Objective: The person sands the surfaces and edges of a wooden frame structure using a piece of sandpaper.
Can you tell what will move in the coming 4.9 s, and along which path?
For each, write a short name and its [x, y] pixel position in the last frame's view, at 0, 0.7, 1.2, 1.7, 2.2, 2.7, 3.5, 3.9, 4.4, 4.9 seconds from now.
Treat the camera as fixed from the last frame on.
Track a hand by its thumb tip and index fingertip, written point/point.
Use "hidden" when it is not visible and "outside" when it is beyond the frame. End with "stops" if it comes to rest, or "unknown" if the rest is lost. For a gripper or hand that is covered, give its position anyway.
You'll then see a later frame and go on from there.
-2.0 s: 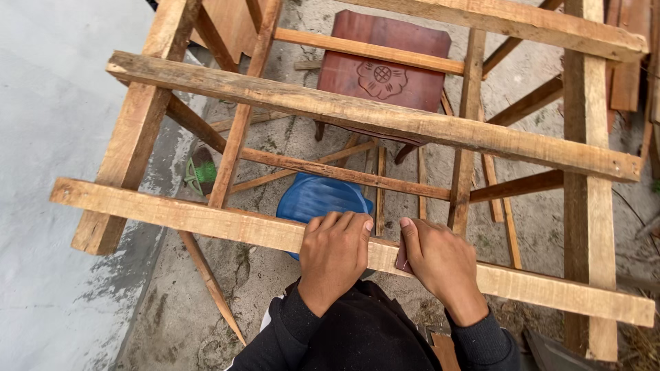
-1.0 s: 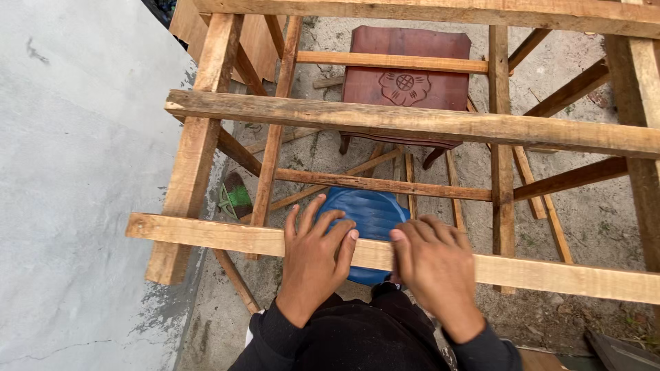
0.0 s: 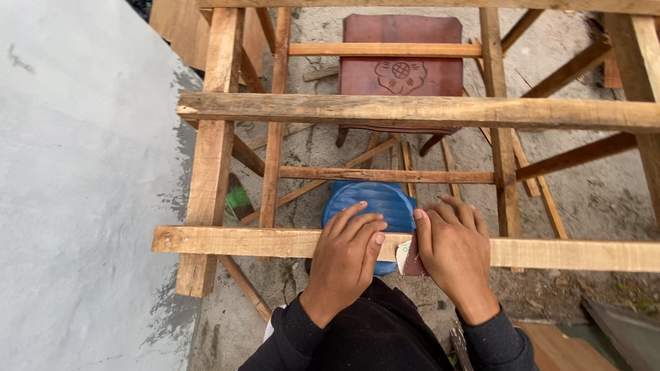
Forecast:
reddish-brown sandpaper piece: [410, 258] [347, 251] [330, 250] [334, 251] [320, 234] [306, 234] [268, 249] [230, 246] [222, 229] [165, 229]
left hand: [381, 234]/[384, 226] [277, 210]/[284, 205] [281, 214]/[284, 210] [271, 219]/[277, 213] [262, 219]/[264, 215] [261, 212]/[262, 215] [207, 213]/[218, 202] [186, 207]/[197, 206] [173, 204]/[185, 206] [144, 176]/[166, 189]
right hand: [417, 212]/[423, 216] [333, 214]/[354, 224] [325, 220]/[342, 230] [326, 211]/[344, 224] [317, 196]/[335, 215] [299, 193]/[317, 205] [264, 203]/[282, 222] [228, 204]/[247, 223] [224, 185]/[243, 203] [178, 190]/[192, 201]

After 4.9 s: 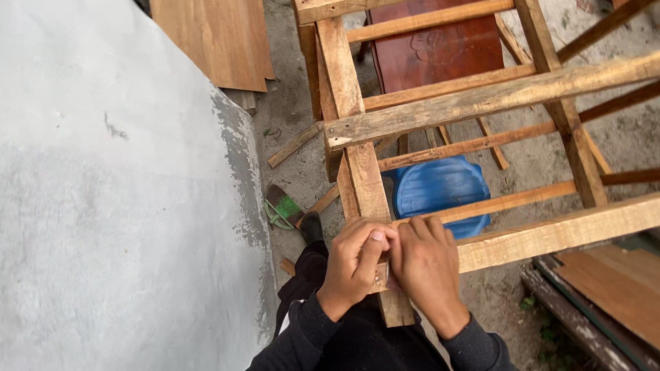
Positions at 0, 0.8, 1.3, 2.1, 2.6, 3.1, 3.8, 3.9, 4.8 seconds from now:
reddish-brown sandpaper piece: [393, 276] [375, 282] [385, 277] [373, 236] [372, 203] [358, 167] [368, 191] [355, 174] [351, 157]
left hand: [380, 231]/[393, 237] [379, 224]/[398, 218] [376, 234]/[395, 224] [390, 168]/[390, 192] [393, 153]/[391, 178] [389, 119]/[402, 126] [384, 125]/[390, 136] [381, 125]/[390, 137] [372, 81]/[380, 90]
right hand: [391, 233]/[401, 240] [379, 237]/[389, 245] [395, 232]/[405, 235] [400, 204]/[397, 223] [393, 173]/[396, 197] [394, 151]/[386, 169] [409, 181]/[400, 195] [393, 160]/[385, 175] [386, 146]/[379, 163]

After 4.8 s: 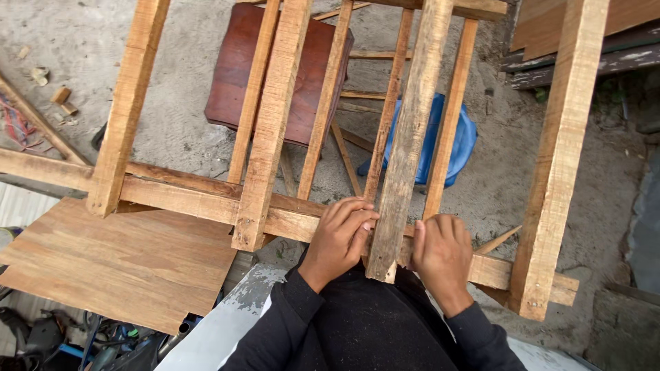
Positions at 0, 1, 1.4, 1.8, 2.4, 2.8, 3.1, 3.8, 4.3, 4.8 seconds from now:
reddish-brown sandpaper piece: [411, 260] [354, 232] [315, 226] [315, 234] [309, 235] [303, 224] [277, 232] [271, 223] [220, 230] [224, 213]
left hand: [368, 223]/[375, 215] [293, 204]/[299, 200] [277, 193]/[286, 191] [280, 190]/[286, 186] [263, 204]/[272, 198] [216, 192]/[229, 178] [227, 196]/[234, 179] [232, 200]/[237, 187] [211, 191]/[216, 187] [208, 189]/[215, 186]
right hand: [417, 224]/[425, 234] [347, 196]/[365, 194] [313, 190]/[327, 194] [306, 201]/[323, 200] [304, 196]/[319, 200] [302, 189]/[316, 198] [285, 192]/[299, 198] [281, 191]/[285, 203] [203, 208]/[224, 202] [218, 174]/[236, 172]

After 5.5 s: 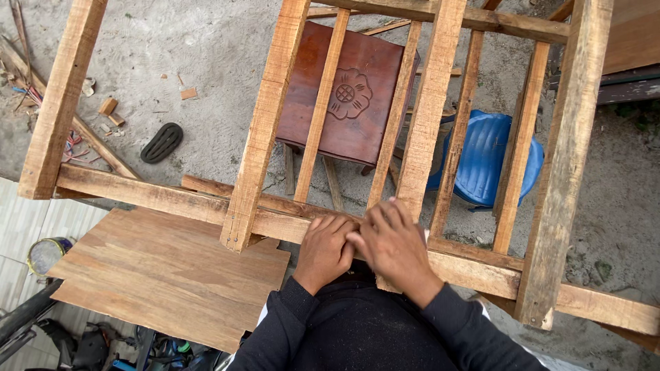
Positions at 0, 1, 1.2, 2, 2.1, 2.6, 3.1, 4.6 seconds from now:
reddish-brown sandpaper piece: [373, 258] [369, 243] [371, 247] [330, 232] [324, 237] [311, 231] [317, 227] [309, 231]
left hand: [354, 237]/[355, 229] [271, 191]/[278, 190] [270, 189]/[276, 190] [278, 195]/[284, 195] [276, 194]/[282, 195] stops
right hand: [351, 239]/[367, 226] [309, 200]/[327, 207] [324, 192]/[344, 201] [338, 192]/[348, 215] [325, 198]/[336, 227] [314, 188]/[326, 199] [311, 179]/[323, 198] [299, 196]/[316, 207]

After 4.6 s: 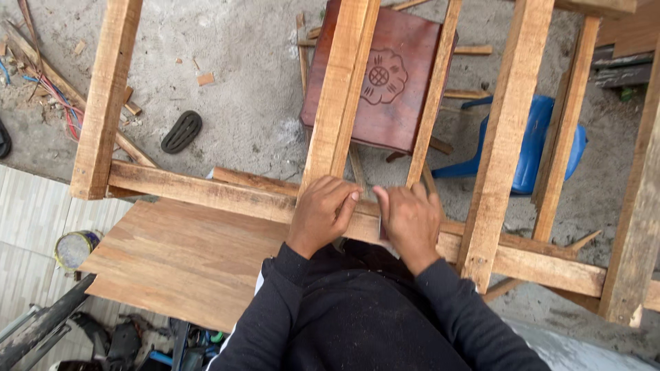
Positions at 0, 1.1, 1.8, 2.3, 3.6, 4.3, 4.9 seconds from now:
reddish-brown sandpaper piece: [385, 229] [329, 227] [351, 234] [375, 231] [388, 235] [340, 225] [332, 222]
left hand: [355, 194]/[358, 192] [286, 181]/[295, 179] [328, 195]/[336, 188] [333, 194]/[342, 191] [331, 190]/[339, 189] [332, 189]/[341, 189] [323, 186]/[334, 185]
right hand: [374, 192]/[389, 203] [329, 185]/[340, 193] [339, 225]/[354, 214] [369, 246]/[374, 205] [374, 250]/[399, 213] [331, 240]/[354, 213] [321, 235]/[338, 205]

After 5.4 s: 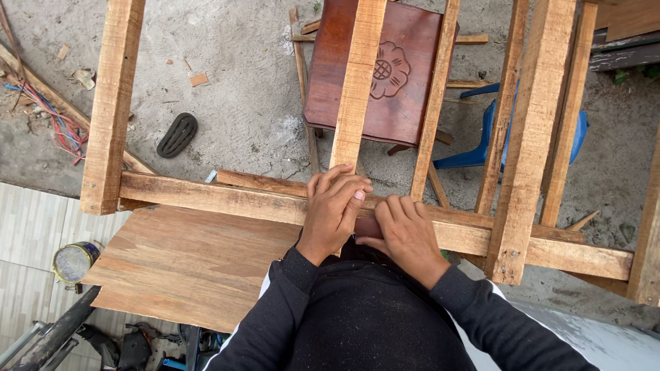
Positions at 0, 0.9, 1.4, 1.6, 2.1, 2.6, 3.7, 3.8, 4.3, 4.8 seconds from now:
reddish-brown sandpaper piece: [368, 225] [438, 240] [430, 239] [423, 235] [416, 231] hidden [388, 224] [384, 223] [364, 218] [402, 216]
right hand: [358, 245]/[383, 214] [431, 263]/[434, 200] [423, 256]/[433, 208] [411, 258]/[421, 214] [401, 247]/[422, 206] [409, 213]/[417, 203] [392, 210]/[399, 205] [381, 208]/[391, 207] [357, 228]/[364, 214] [402, 222]/[416, 190]

